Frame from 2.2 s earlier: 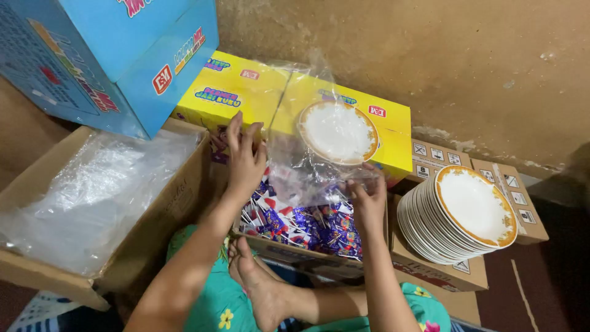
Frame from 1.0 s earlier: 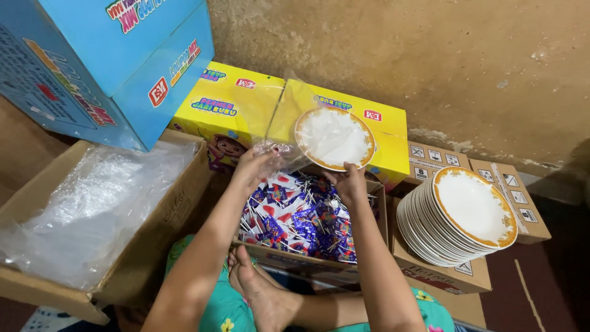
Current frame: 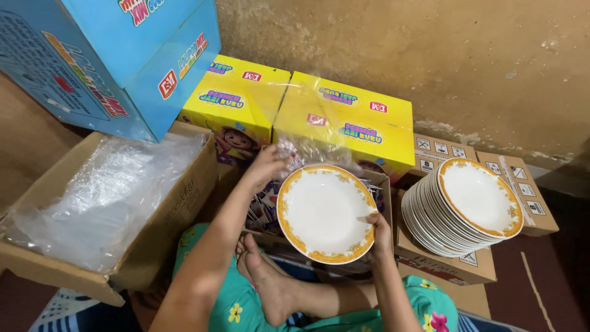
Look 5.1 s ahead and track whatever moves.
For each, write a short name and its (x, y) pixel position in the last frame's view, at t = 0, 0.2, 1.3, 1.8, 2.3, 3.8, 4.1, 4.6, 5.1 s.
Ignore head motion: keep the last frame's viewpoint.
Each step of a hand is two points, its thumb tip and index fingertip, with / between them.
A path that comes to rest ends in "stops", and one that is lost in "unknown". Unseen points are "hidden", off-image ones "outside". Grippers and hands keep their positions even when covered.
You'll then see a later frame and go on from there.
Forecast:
white plate with orange rim: (326, 214) (329, 207) (332, 145) (335, 136) (334, 135) (337, 117) (337, 117) (339, 119) (336, 126)
clear plastic bag: (309, 129) (317, 134) (331, 138) (335, 134) (334, 136) stops
left hand: (291, 159)/(285, 146) (303, 175)/(299, 157) (314, 178)/(310, 163) (304, 173)/(304, 157) (296, 172)/(299, 164) (298, 174)/(299, 162) (294, 170)/(301, 165) (297, 164)/(302, 165) (298, 138)/(300, 142)
right hand: (367, 215)/(360, 209) (367, 213)/(360, 207) (335, 176)/(340, 179) (345, 168)/(349, 169) (345, 162)/(351, 163) (343, 194)/(381, 171) (371, 189)/(378, 181) (373, 167)/(376, 176) (384, 158)/(375, 168)

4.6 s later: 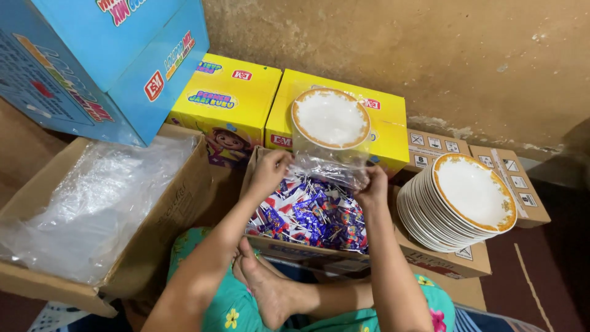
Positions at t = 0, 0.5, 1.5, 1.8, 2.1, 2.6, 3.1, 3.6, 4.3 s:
white plate with orange rim: (331, 118) (328, 125) (329, 125) (328, 129) (332, 134) (319, 135) (319, 130) (318, 130) (315, 140)
clear plastic bag: (330, 140) (329, 137) (327, 141) (329, 143) (329, 145) (319, 141) (320, 138) (319, 141) (316, 147)
left hand: (289, 164)/(295, 166) (289, 138)/(292, 142) (281, 166)/(284, 165) (285, 171)/(293, 161) (291, 160)/(290, 157) (287, 141)/(287, 143) (280, 153)/(271, 144) (277, 161)/(270, 158) (281, 153)/(277, 151)
right hand: (367, 166)/(369, 174) (377, 156)/(369, 166) (369, 182)/(368, 173) (371, 176)/(370, 173) (363, 163)/(364, 171) (372, 148)/(361, 159) (358, 163)/(366, 151) (358, 173)/(367, 161) (349, 161)/(356, 175)

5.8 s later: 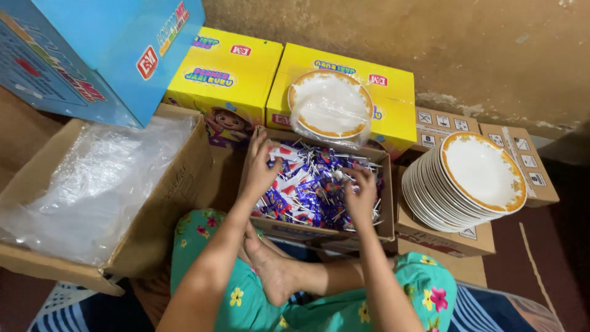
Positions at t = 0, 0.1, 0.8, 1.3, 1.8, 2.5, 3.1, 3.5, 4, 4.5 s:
purple-wrapped lollipop: hidden hidden hidden (341, 189) (344, 161) (323, 124) (328, 102) stops
left hand: (281, 161)/(278, 148) (284, 180)/(285, 167) (284, 193)/(281, 178) (283, 189)/(280, 175) (283, 190)/(280, 166) (284, 190)/(282, 166) (283, 188)/(281, 160) (278, 177)/(281, 167) (281, 182)/(288, 182) (274, 178)/(269, 154)
right hand: (344, 180)/(342, 170) (335, 196)/(338, 182) (329, 198)/(338, 188) (347, 188)/(347, 182) (350, 167)/(351, 162) (336, 127)/(332, 117) (311, 114)/(318, 115) (300, 165)/(292, 159) (305, 196)/(305, 192) (321, 174)/(321, 171)

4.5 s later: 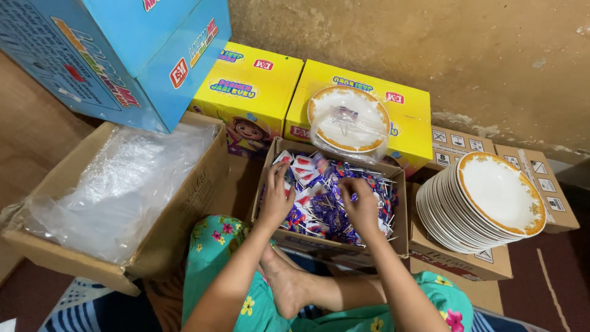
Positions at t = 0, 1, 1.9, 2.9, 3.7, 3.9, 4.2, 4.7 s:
purple-wrapped lollipop: hidden hidden hidden hidden hidden (336, 198) (352, 156) (353, 134)
left hand: (292, 188)/(289, 165) (296, 200)/(295, 182) (299, 211)/(298, 189) (309, 209)/(312, 185) (302, 190)/(299, 188) (304, 186)/(303, 189) (301, 191)/(301, 191) (300, 193)/(301, 191)
right hand: (338, 187)/(338, 184) (338, 153)/(334, 139) (380, 234)/(377, 209) (347, 202)/(354, 190) (319, 216)/(322, 210) (329, 210)/(329, 207) (352, 184)/(356, 182) (353, 152)/(354, 145)

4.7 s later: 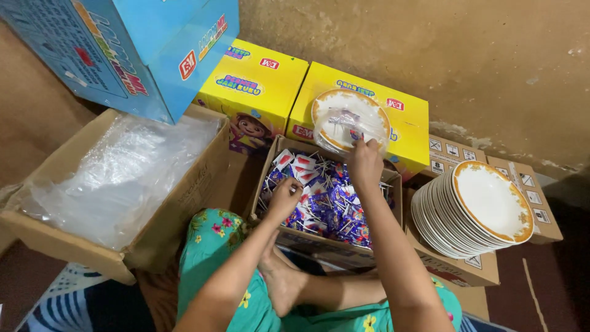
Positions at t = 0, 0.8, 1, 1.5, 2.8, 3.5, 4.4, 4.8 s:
purple-wrapped lollipop: (355, 135) (365, 122) stops
purple-wrapped lollipop: hidden hidden hidden (367, 208) (346, 183) (361, 128) (357, 118) (357, 118)
left hand: (301, 190)/(302, 187) (304, 194)/(304, 189) (304, 193)/(304, 189) (305, 195)/(304, 190) (311, 193)/(312, 192) (307, 193)/(309, 188) (307, 197)/(309, 191) (308, 198)/(310, 193)
right hand: (354, 153)/(355, 146) (342, 141)/(351, 131) (366, 179)/(364, 168) (364, 219)/(370, 216) (353, 205)/(356, 203) (371, 134)/(370, 131) (348, 176)/(347, 164) (354, 245)/(366, 213)

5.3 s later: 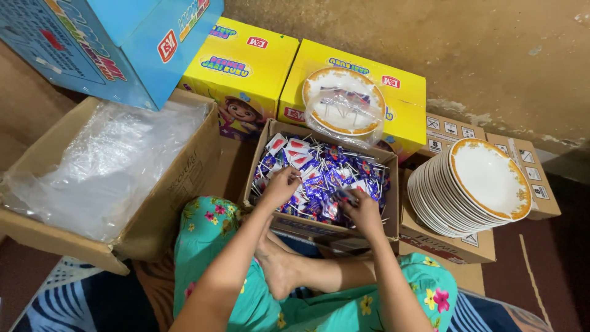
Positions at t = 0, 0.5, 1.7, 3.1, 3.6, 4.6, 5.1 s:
purple-wrapped lollipop: hidden hidden (330, 198) (335, 162) (326, 105) (325, 97) (325, 97)
blue lollipop in white wrapper: hidden (302, 203) (283, 182) (280, 176) (282, 178) (296, 172) (294, 179)
left hand: (301, 183)/(303, 178) (308, 187)/(311, 181) (286, 184)/(287, 176) (276, 180)/(276, 164) (280, 178)/(282, 168) (293, 174)/(290, 161) (282, 165)/(285, 161)
right hand: (339, 204)/(343, 192) (326, 193)/(333, 180) (337, 195)/(335, 190) (347, 174)/(350, 173) (331, 115)/(333, 112) (312, 195)/(312, 190) (321, 176)/(321, 172)

